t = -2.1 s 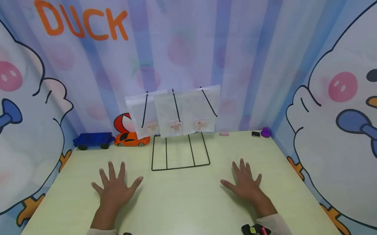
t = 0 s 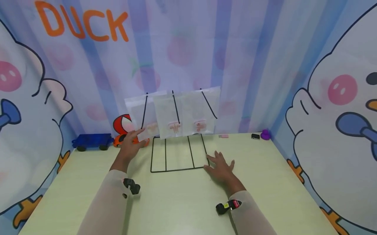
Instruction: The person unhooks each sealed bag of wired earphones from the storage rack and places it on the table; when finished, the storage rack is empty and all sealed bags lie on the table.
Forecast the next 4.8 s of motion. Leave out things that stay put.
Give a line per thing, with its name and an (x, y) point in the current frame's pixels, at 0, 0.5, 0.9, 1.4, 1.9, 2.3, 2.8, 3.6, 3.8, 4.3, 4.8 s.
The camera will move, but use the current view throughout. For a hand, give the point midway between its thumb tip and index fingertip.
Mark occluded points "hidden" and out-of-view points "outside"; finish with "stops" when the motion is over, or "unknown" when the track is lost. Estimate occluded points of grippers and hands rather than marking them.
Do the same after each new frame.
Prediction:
sealed white bag of pink earphones: (142, 117) (144, 116) (144, 116) (143, 119) (143, 121) (143, 124) (143, 128) (142, 135) (142, 138) (141, 144) (140, 150)
left hand: (150, 133) (155, 133) (156, 132) (154, 135) (151, 137) (148, 139) (148, 142) (145, 150) (144, 153) (142, 159) (141, 167)

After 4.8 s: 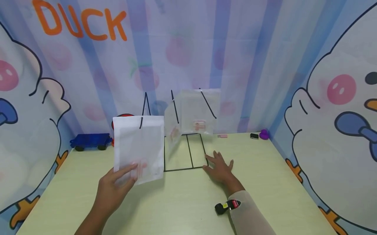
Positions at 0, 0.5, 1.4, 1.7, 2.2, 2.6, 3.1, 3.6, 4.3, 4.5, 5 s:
sealed white bag of pink earphones: (139, 150) (138, 156) (137, 164) (132, 162) (129, 165) (125, 168) (125, 172) (125, 175) stops
left hand: (140, 167) (140, 173) (137, 181) (131, 177) (128, 174) (126, 175) (126, 178) (126, 180) (123, 179) stops

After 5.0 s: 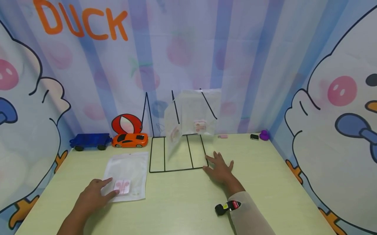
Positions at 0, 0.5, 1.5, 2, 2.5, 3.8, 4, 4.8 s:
left hand: (121, 181) (119, 182) (136, 168) (156, 159) (173, 151) (180, 144) (178, 144) (171, 146)

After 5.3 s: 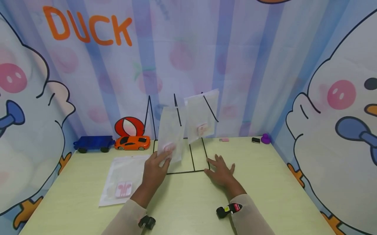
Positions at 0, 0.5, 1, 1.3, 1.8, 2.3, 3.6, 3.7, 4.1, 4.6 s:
sealed white bag of pink earphones: (171, 135) (171, 139) (171, 142) (171, 144) (171, 149) (171, 152) (170, 162) (170, 163) (159, 161) (149, 160)
left hand: (172, 152) (170, 157) (170, 161) (169, 164) (169, 168) (168, 172) (165, 178) (164, 177) (155, 173) (147, 173)

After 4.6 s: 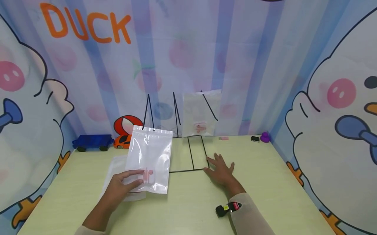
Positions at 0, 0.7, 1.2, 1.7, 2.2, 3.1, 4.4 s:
sealed white bag of pink earphones: (148, 159) (127, 159) (113, 160) (99, 165) (94, 168) (84, 173) (79, 179)
left hand: (147, 172) (127, 169) (114, 170) (102, 173) (96, 174) (84, 179) (78, 182)

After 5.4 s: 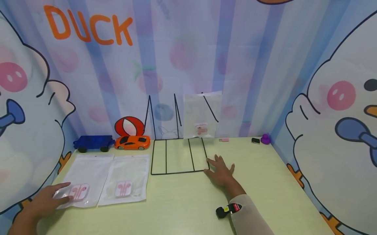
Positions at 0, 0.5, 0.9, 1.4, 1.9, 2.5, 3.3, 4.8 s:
left hand: (81, 187) (82, 181) (96, 175) (121, 167) (146, 163) (165, 161) (173, 161) (172, 163)

